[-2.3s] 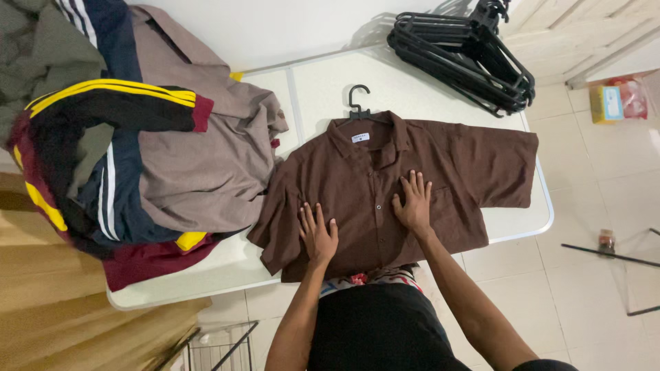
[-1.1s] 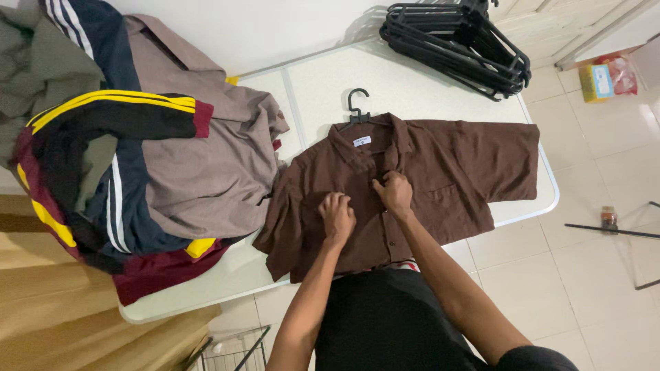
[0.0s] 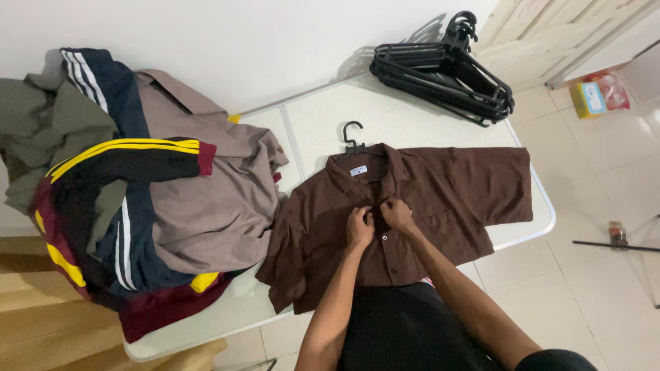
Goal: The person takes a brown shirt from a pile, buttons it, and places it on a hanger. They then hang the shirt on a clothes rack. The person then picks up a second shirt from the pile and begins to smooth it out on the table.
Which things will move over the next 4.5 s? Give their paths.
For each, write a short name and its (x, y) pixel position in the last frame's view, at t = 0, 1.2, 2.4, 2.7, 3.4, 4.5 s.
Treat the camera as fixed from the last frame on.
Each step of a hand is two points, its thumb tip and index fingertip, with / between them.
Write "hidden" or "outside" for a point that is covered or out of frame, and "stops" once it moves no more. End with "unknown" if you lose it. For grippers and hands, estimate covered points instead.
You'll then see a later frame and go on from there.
left hand: (371, 212)/(369, 206) (378, 207)/(378, 207) (378, 214)/(378, 213) (377, 218)/(377, 218) (378, 228)/(378, 227) (364, 272)/(353, 257)
right hand: (382, 203)/(383, 201) (387, 208)/(383, 205) (385, 216)/(386, 212) (386, 219)/(383, 213) (385, 231)/(386, 226) (403, 251)/(403, 230)

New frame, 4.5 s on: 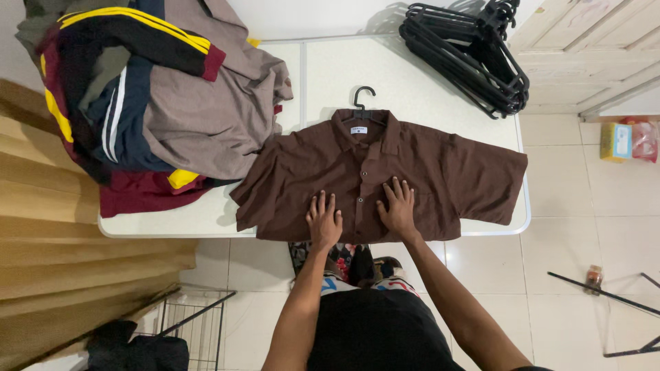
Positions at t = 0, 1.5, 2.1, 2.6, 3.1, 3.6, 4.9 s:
brown short-sleeved shirt: (366, 181) (358, 192) (354, 191) (354, 191) (348, 194) (345, 190) (344, 188)
left hand: (338, 213)/(332, 196) (292, 242)/(287, 228) (227, 221)/(208, 229) (233, 223)/(223, 228) (206, 226)/(192, 227) (212, 221)/(190, 212) (236, 205)/(220, 187)
right hand: (380, 204)/(386, 185) (360, 227)/(373, 204) (317, 243)/(318, 217) (319, 237)/(320, 216) (308, 234)/(309, 209) (293, 224)/(297, 203) (282, 218)/(290, 196)

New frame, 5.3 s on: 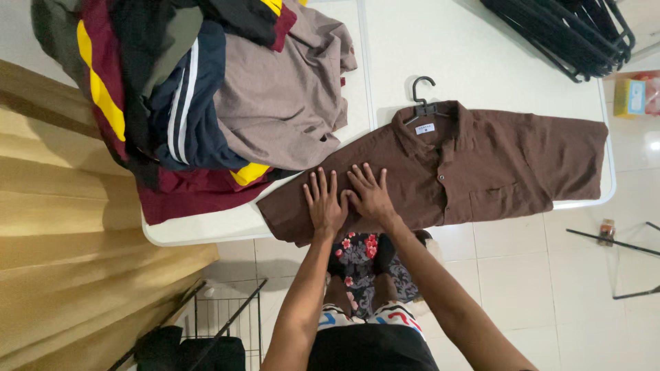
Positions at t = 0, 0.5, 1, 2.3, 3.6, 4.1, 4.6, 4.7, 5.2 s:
brown short-sleeved shirt: (439, 176) (439, 176) (439, 176) (445, 194) (452, 194) (450, 188) (448, 186) (446, 184) (445, 192)
left hand: (343, 191)/(332, 170) (344, 194)/(328, 171) (345, 191)/(329, 169) (402, 233)/(399, 213) (458, 226)/(454, 206) (474, 203)/(458, 196) (470, 179)/(468, 151) (469, 178)/(469, 150) (467, 182)/(464, 155)
right hand: (349, 193)/(351, 172) (338, 181)/(335, 163) (377, 155)/(389, 130) (487, 209)/(496, 194) (483, 206)/(496, 184) (505, 194)/(523, 176) (484, 195)/(497, 173) (474, 180)/(485, 162) (500, 165)/(513, 145)

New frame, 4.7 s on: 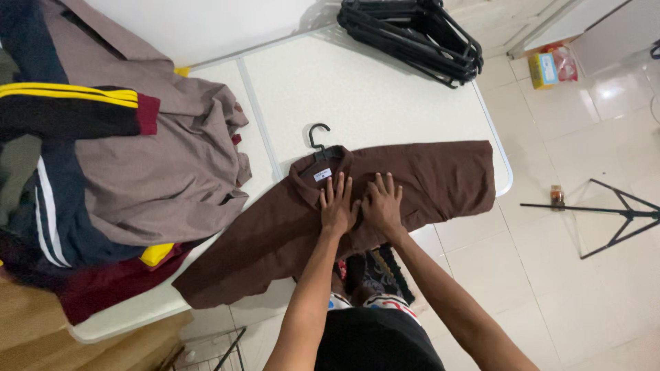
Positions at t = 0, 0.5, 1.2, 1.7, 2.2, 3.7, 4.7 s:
left hand: (358, 200)/(350, 175) (358, 204)/(349, 180) (358, 204)/(347, 179) (360, 208)/(350, 182) (380, 201)/(367, 182) (418, 214)/(408, 191) (416, 213)/(408, 191)
right hand: (365, 200)/(370, 181) (383, 181)/(390, 159) (396, 167)/(401, 147) (399, 196)/(406, 174) (439, 193)/(450, 173) (424, 185)/(427, 169) (456, 167)/(476, 151)

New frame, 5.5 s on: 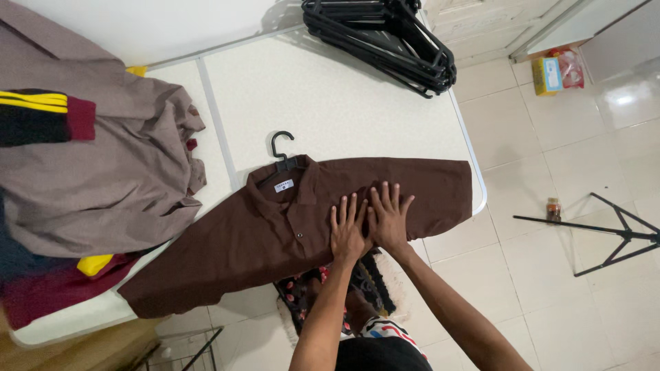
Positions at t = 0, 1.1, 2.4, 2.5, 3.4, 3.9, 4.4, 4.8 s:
brown short-sleeved shirt: (303, 228) (303, 228) (299, 208) (300, 210) (306, 211) stops
black plastic hanger: (285, 164) (285, 164) (287, 143) (289, 145) (286, 146) (285, 142) stops
left hand: (376, 225)/(364, 199) (270, 241)/(249, 228) (266, 217)/(249, 196) (266, 218)/(249, 198) (273, 217)/(252, 196) (275, 216)/(252, 192) (274, 210)/(251, 188) (300, 210)/(293, 189)
right hand: (373, 209)/(378, 190) (326, 206)/(328, 184) (342, 182)/(359, 164) (343, 185)/(363, 166) (355, 182)/(363, 164) (345, 181)/(360, 167) (338, 180)/(357, 160) (306, 187)/(302, 180)

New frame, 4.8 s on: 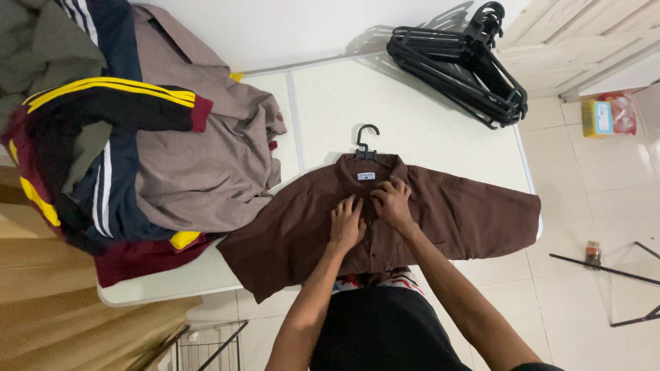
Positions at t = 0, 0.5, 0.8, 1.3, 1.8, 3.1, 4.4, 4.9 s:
brown short-sleeved shirt: (372, 222) (375, 221) (372, 222) (372, 223) (371, 221) (374, 227) (370, 235) (365, 241)
black plastic hanger: (365, 154) (365, 154) (365, 154) (365, 154) (365, 154) (363, 167) (363, 176) (363, 186)
left hand: (363, 220)/(360, 198) (356, 214)/(357, 194) (353, 215)/(349, 193) (356, 219)/(349, 195) (358, 226)/(349, 195) (314, 195)/(309, 190) (312, 205)/(308, 197) (300, 211)/(301, 201)
right hand: (374, 199)/(372, 192) (374, 196)/(378, 183) (389, 184)/(393, 170) (380, 196)/(399, 164) (377, 195)/(398, 169) (412, 182)/(411, 172) (406, 186)/(404, 175) (408, 190)/(404, 178)

